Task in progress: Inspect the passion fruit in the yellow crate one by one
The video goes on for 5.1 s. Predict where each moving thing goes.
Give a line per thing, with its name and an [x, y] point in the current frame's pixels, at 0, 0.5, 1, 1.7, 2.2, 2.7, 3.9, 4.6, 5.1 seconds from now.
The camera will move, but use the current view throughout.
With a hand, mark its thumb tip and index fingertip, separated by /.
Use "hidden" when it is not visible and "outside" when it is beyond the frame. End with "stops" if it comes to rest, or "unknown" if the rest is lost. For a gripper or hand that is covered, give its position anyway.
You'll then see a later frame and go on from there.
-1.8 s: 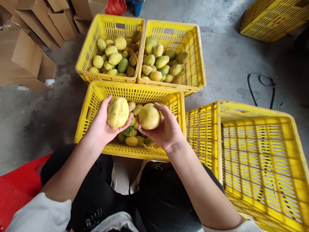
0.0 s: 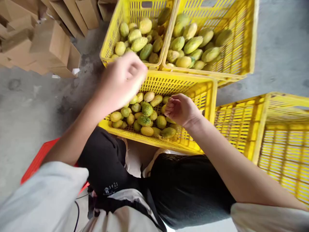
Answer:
pale yellow fruit: hidden hidden hidden [131, 70] [134, 82] [149, 96] [146, 98] [149, 99] [145, 97]
bumpy green fruit: hidden hidden hidden hidden [162, 93] [176, 96] [174, 101] stops
left hand: [141, 69]/[145, 75] [135, 105]/[126, 102] [138, 96]/[131, 94] [136, 57]/[137, 57] [149, 59]/[145, 68] [158, 79]/[155, 80] [157, 82]/[154, 84] [147, 85]/[155, 85] [148, 81]/[147, 83]
right hand: [165, 91]/[174, 97] [156, 92]/[166, 98] [149, 101]/[153, 104] [118, 108]/[130, 105] [157, 82]/[162, 83] [179, 70]/[176, 84] [174, 83]/[170, 90] [176, 78]/[175, 90] [176, 77]/[174, 90]

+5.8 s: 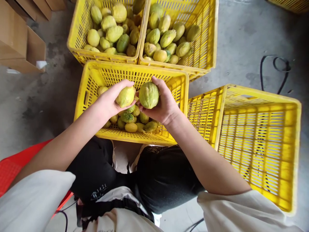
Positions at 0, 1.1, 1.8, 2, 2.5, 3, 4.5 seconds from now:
left hand: [133, 81]/[128, 79] [128, 76]/[127, 78] [123, 83]/[131, 82] [126, 74]/[130, 82] [126, 81]/[126, 81] [128, 80]/[125, 83] [126, 80]/[124, 83]
right hand: [146, 70]/[145, 85] [149, 75]/[147, 87] [146, 74]/[145, 87] [150, 79]/[144, 89] [154, 72]/[146, 90] [143, 74]/[151, 83] [152, 72]/[147, 87]

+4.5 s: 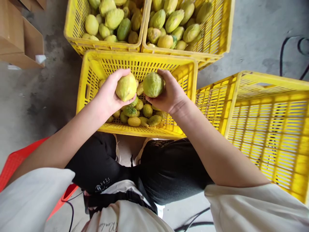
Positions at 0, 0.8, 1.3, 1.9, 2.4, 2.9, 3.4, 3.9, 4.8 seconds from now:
left hand: [128, 69]/[125, 72] [134, 72]/[132, 70] [127, 76]/[127, 72] [128, 68]/[130, 71] [124, 72]/[128, 73] [128, 63]/[128, 69] [127, 63]/[127, 68] [122, 66]/[127, 68] [127, 68]/[124, 68]
right hand: [156, 58]/[151, 76] [154, 55]/[153, 75] [143, 51]/[152, 74] [154, 60]/[149, 76] [149, 63]/[149, 75] [156, 45]/[147, 75] [152, 62]/[152, 74] [149, 58]/[151, 74] [147, 59]/[151, 73]

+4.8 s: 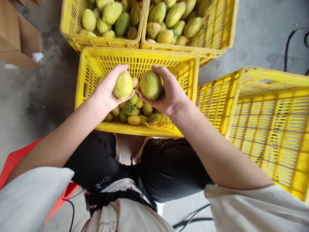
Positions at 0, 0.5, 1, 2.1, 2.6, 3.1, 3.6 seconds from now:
bumpy green fruit: [151, 84] [150, 87] [152, 84] [149, 85] [151, 86] [151, 87] [146, 91]
left hand: [125, 66]/[122, 65] [117, 64]/[124, 67] [121, 76]/[131, 70] [122, 72]/[127, 68] [129, 67]/[129, 70] [122, 71]/[126, 70] [125, 65]/[124, 71]
right hand: [145, 55]/[150, 71] [150, 72]/[147, 76] [147, 59]/[151, 72] [148, 67]/[146, 73] [150, 66]/[147, 72] [150, 68]/[146, 73] [143, 73]/[136, 74]

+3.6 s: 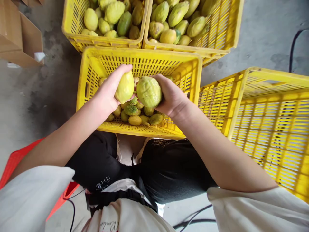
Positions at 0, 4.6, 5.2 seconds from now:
left hand: [128, 65]/[127, 72] [106, 73]/[110, 76] [120, 112]/[122, 116]
right hand: [145, 74]/[139, 74] [138, 100]/[134, 99] [130, 110]/[129, 107]

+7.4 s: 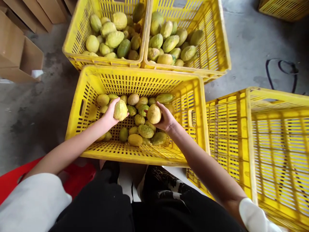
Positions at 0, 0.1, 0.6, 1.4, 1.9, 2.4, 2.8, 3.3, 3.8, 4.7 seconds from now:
wrinkled yellow fruit: [120, 110] [119, 109] [121, 112] [124, 115] [124, 115] [122, 114] [124, 117] [124, 115] stops
oval yellow-green fruit: [154, 114] [152, 113] [152, 119] [148, 123] [151, 114] [152, 119] [153, 118] [150, 117] [150, 115] [150, 117]
left hand: [119, 96]/[121, 101] [116, 97]/[120, 100] [121, 99]/[124, 101] [124, 102]/[123, 106] [124, 101]/[127, 105] [120, 102]/[125, 104] [123, 105]/[128, 107] [125, 104]/[125, 107] [123, 102]/[126, 103] [122, 104]/[126, 105]
right hand: [153, 96]/[150, 107] [153, 96]/[148, 106] [150, 103]/[146, 111] [146, 110]/[145, 115] [154, 100]/[147, 106] [151, 104]/[150, 105] [155, 105]/[151, 105] [151, 105]/[146, 105] [152, 101]/[148, 104] [150, 105]/[148, 104]

